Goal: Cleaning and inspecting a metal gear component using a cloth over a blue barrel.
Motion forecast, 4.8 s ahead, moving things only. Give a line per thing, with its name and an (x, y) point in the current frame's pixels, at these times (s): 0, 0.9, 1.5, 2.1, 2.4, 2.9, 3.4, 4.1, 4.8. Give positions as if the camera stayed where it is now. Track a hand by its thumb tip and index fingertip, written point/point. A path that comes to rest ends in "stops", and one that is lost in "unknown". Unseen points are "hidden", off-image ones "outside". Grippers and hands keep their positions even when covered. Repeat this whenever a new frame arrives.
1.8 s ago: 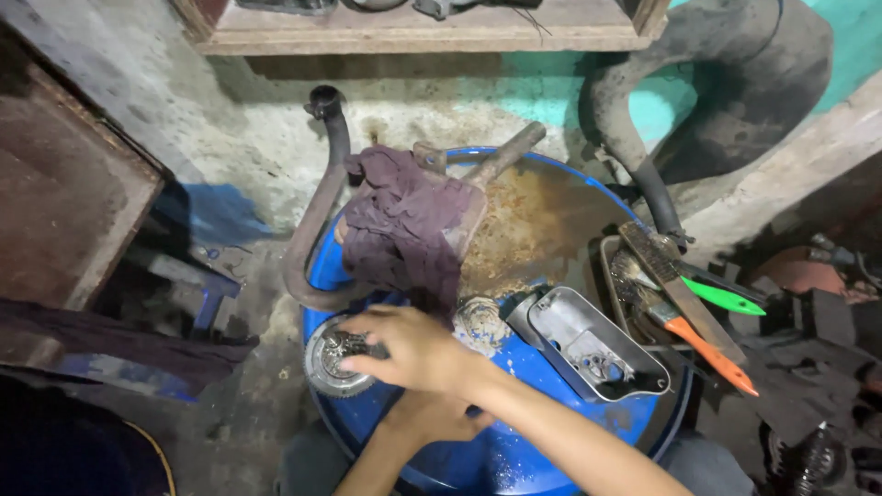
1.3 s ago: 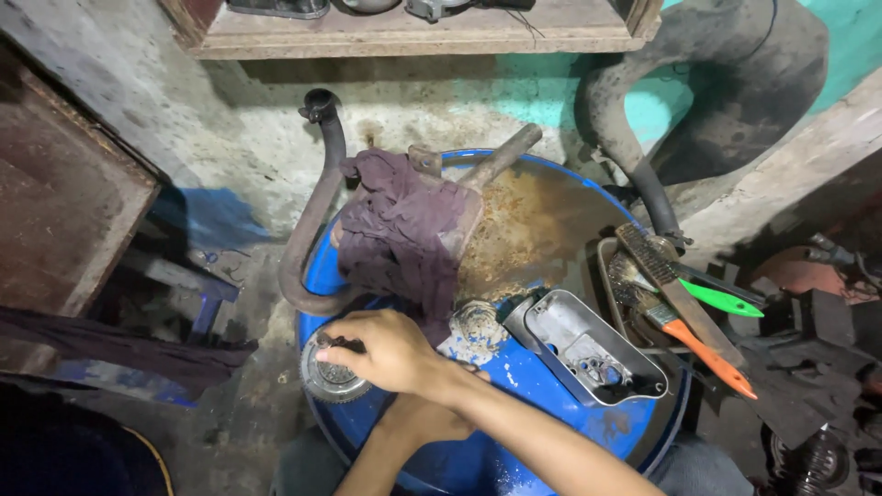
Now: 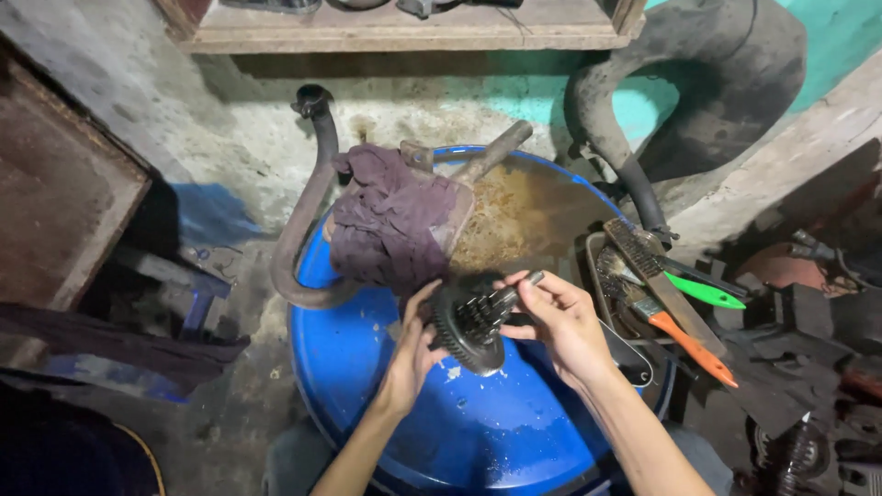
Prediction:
metal gear cluster on shaft: (473, 321) (465, 332) (453, 336) (446, 344) (423, 334) (400, 333) (392, 338) (384, 343) (392, 377)
purple cloth: (393, 220) (393, 220) (393, 220) (393, 220) (393, 220) (388, 225) (382, 235) (398, 265) (421, 323)
left hand: (418, 317)/(439, 284) (487, 382)/(440, 291) (468, 386)/(428, 297) (454, 394)/(425, 298) (430, 380)/(402, 291) (405, 377)/(378, 292) (392, 381)/(376, 291) (373, 386)/(366, 288) (365, 441)/(392, 315)
right hand: (520, 287)/(506, 282) (519, 302)/(500, 299) (481, 335)/(476, 309) (474, 351)/(468, 327) (491, 286)/(478, 276) (442, 285)/(445, 274) (469, 297)/(481, 320) (467, 317)/(461, 305) (452, 361)/(437, 356)

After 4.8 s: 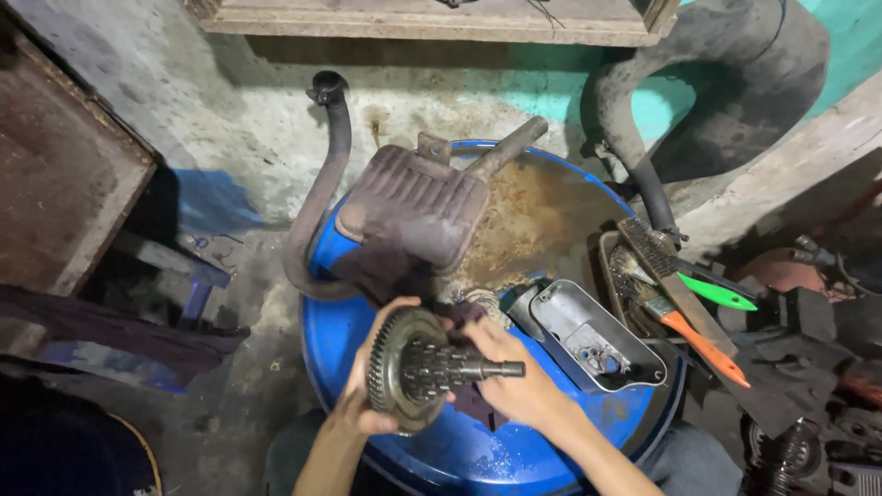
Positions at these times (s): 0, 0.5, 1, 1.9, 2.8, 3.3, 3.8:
metal gear cluster on shaft: (422, 368) (435, 336) (424, 335) (448, 349) (425, 344) (400, 338) (412, 353)
purple cloth: (448, 314) (485, 399) (489, 399) (497, 392) (492, 393) (469, 341) (476, 391)
left hand: (397, 432)/(417, 305) (428, 372)/(426, 284) (420, 382)/(414, 283) (451, 389)/(438, 299) (420, 388)/(419, 288) (388, 381)/(390, 274) (395, 401)/(407, 289)
right hand: (471, 354)/(456, 349) (513, 416)/(510, 393) (429, 304)/(419, 296) (520, 340)/(522, 306) (547, 363)/(568, 334) (465, 405)/(460, 389) (502, 376)/(529, 310)

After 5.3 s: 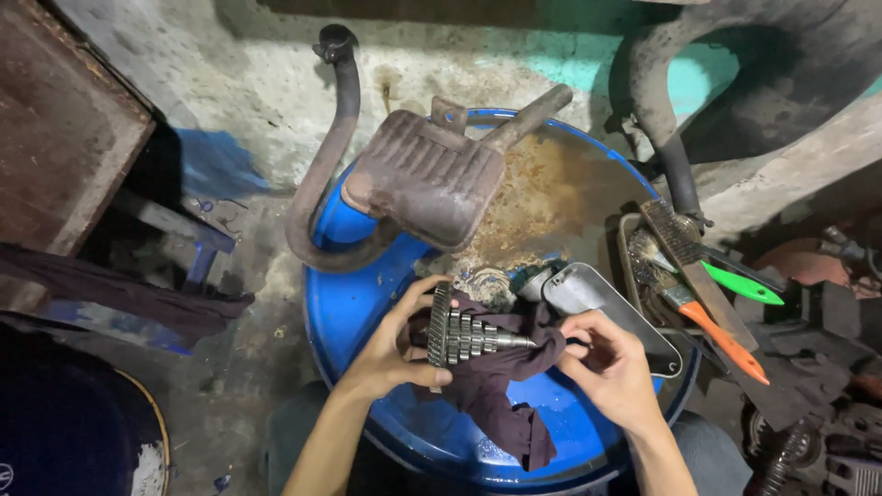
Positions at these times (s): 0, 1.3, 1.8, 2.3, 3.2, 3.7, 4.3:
right hand: (554, 352)/(558, 339) (541, 353)/(539, 336) (553, 368)/(560, 364) (541, 359)/(535, 334) (531, 345)/(522, 332) (530, 351)/(526, 331) (528, 343)/(529, 330)

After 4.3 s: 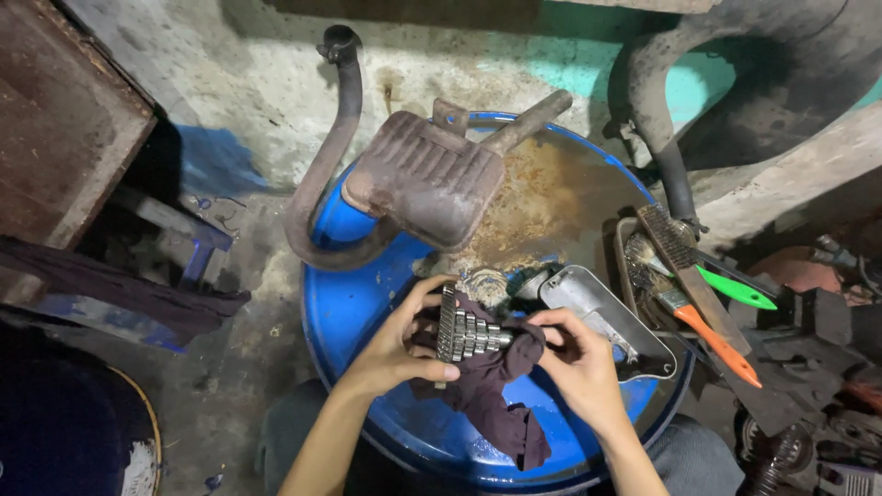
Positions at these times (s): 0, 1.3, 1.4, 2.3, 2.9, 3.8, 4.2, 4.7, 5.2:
metal gear cluster on shaft: (462, 335) (467, 334) (468, 334) (469, 339) (459, 344) (465, 341) (460, 338) (451, 331) (442, 331)
purple cloth: (488, 383) (493, 381) (494, 381) (503, 373) (507, 372) (509, 376) (520, 364) (496, 377) (497, 369)
left hand: (457, 373)/(455, 279) (468, 377)/(463, 280) (468, 376)/(464, 281) (476, 397)/(455, 288) (487, 379)/(461, 294) (497, 382)/(471, 309) (490, 382)/(446, 297) (464, 383)/(433, 284) (445, 378)/(432, 279)
right hand: (526, 342)/(527, 329) (538, 346)/(526, 338) (541, 346)/(526, 344) (557, 334)/(541, 327) (505, 368)/(496, 323) (498, 376)/(498, 368) (559, 369)/(544, 325) (518, 365)/(515, 337) (562, 344)/(564, 335)

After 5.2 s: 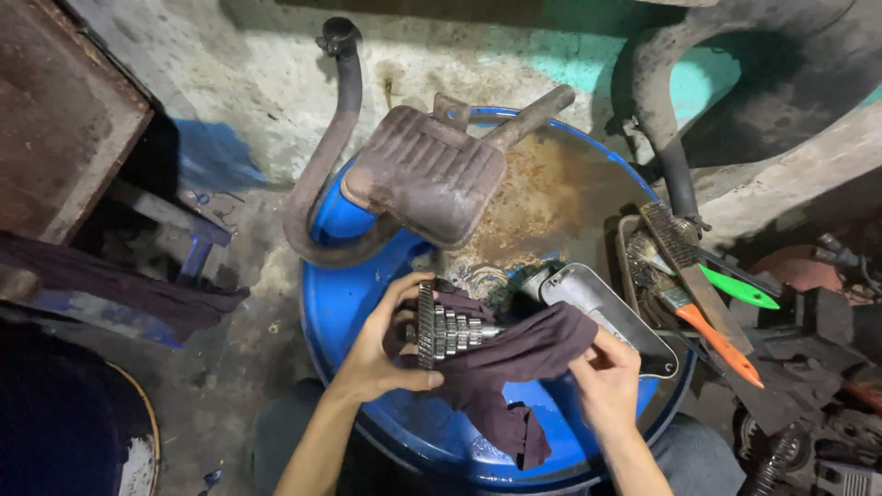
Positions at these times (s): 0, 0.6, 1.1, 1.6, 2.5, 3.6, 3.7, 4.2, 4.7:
purple cloth: (496, 369) (498, 369) (476, 382) (474, 380) (481, 382) (489, 387) (489, 387) (489, 386) (483, 381)
right hand: (562, 344)/(564, 335) (619, 356)/(567, 289) (504, 364)/(501, 343) (496, 377)/(493, 352) (512, 349)/(499, 330) (525, 341)/(504, 359) (525, 341)/(513, 363) (521, 349)/(506, 368) (515, 362)/(506, 360)

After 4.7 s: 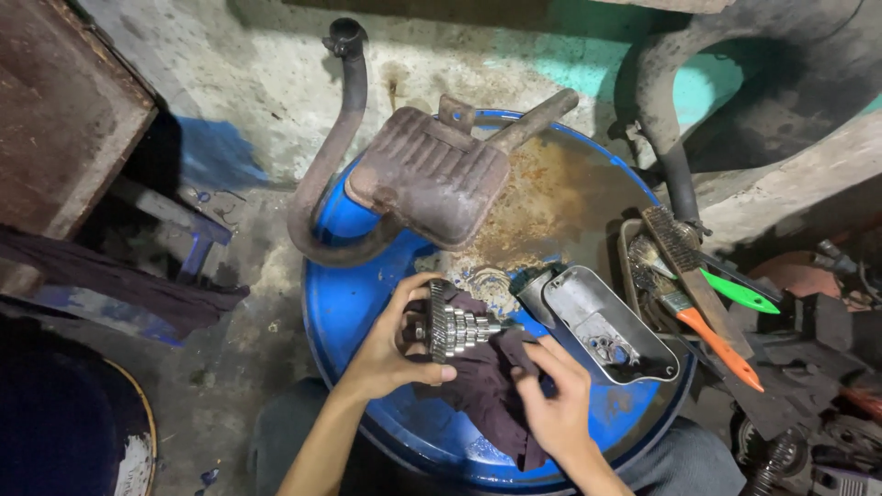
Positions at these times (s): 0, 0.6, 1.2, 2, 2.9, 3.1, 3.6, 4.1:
right hand: (518, 363)/(509, 361) (508, 364)/(495, 348) (525, 365)/(512, 345) (522, 354)/(523, 366) (494, 351)/(520, 360) (488, 353)/(519, 355) (495, 353)/(493, 336) (483, 358)/(504, 368)

